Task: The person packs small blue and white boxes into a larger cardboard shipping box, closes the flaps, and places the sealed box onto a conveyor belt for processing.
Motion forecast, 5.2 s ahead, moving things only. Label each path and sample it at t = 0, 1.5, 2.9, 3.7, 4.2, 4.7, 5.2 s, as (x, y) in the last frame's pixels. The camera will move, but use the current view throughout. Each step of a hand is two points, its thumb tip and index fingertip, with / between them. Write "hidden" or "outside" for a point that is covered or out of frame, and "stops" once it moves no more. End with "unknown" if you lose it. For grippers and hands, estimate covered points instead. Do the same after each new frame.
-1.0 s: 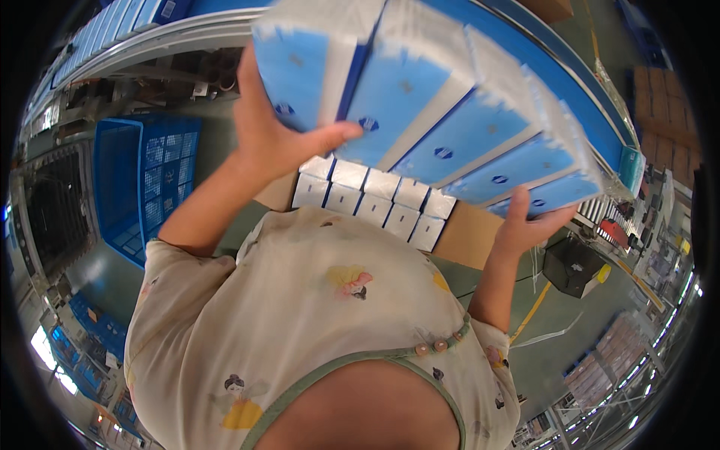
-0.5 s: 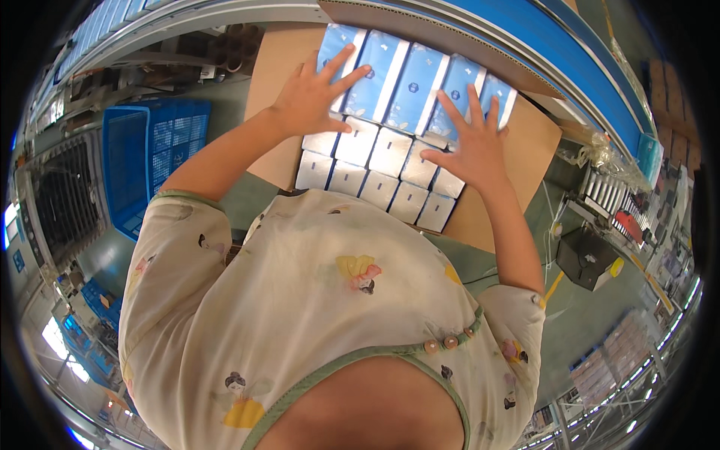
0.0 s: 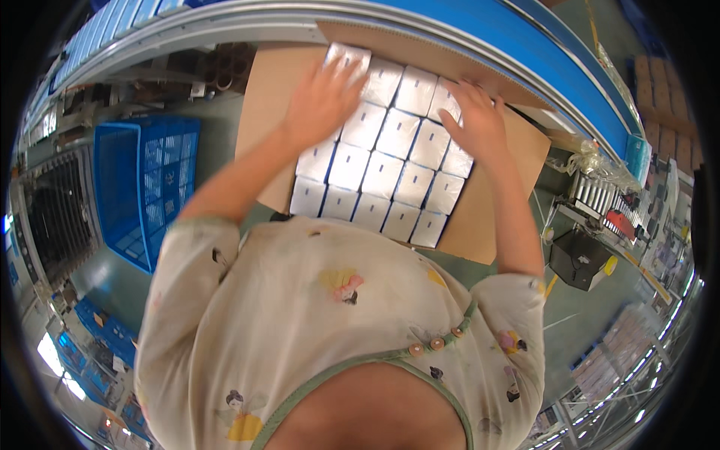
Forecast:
row of blue and white small boxes: (407, 89) (417, 100) hidden hidden hidden hidden hidden
brown cardboard shipping box: (388, 152) (393, 171) (351, 144) (386, 151) (416, 187) (381, 163) (416, 176)
left hand: (361, 95)/(367, 67) (348, 84)/(357, 50) (242, 168)/(243, 166) (318, 166)/(300, 147) (393, 155)/(383, 139) (350, 93)/(340, 91) (398, 96)/(372, 96)
right hand: (450, 112)/(458, 90) (473, 254)/(441, 229) (379, 214)/(403, 185) (375, 191)/(400, 167) (416, 198)/(434, 176) (437, 208)/(432, 202) (467, 223)/(453, 211)

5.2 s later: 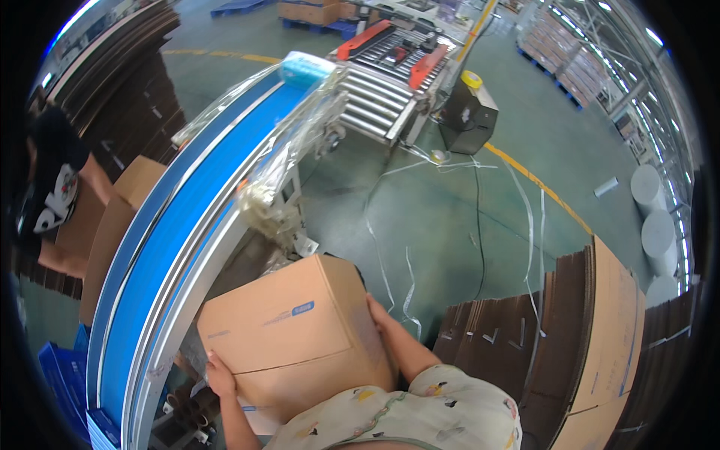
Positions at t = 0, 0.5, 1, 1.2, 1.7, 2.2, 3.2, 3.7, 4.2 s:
brown cardboard shipping box: (298, 343) (426, 196) (394, 103) (375, 82) (370, 59) (370, 48) hidden hidden hidden
flattened cardboard box with blue print: hidden hidden hidden hidden hidden hidden (631, 291) (631, 291) (593, 356)
left hand: (211, 350)/(216, 360) (345, 177)/(340, 196) (344, 92)/(342, 110) (335, 77)/(330, 93) (346, 70)/(330, 74) (346, 60)/(330, 61) (461, 176)/(458, 187) (559, 220)/(555, 226) (591, 267)/(581, 280)
right hand: (368, 293)/(355, 302) (490, 166)/(472, 173) (431, 85)/(420, 93) (395, 65)/(387, 74) (384, 56)/(375, 46) (375, 42)/(371, 33) (397, 132)/(387, 140) (475, 226)/(473, 236) (547, 440)/outside

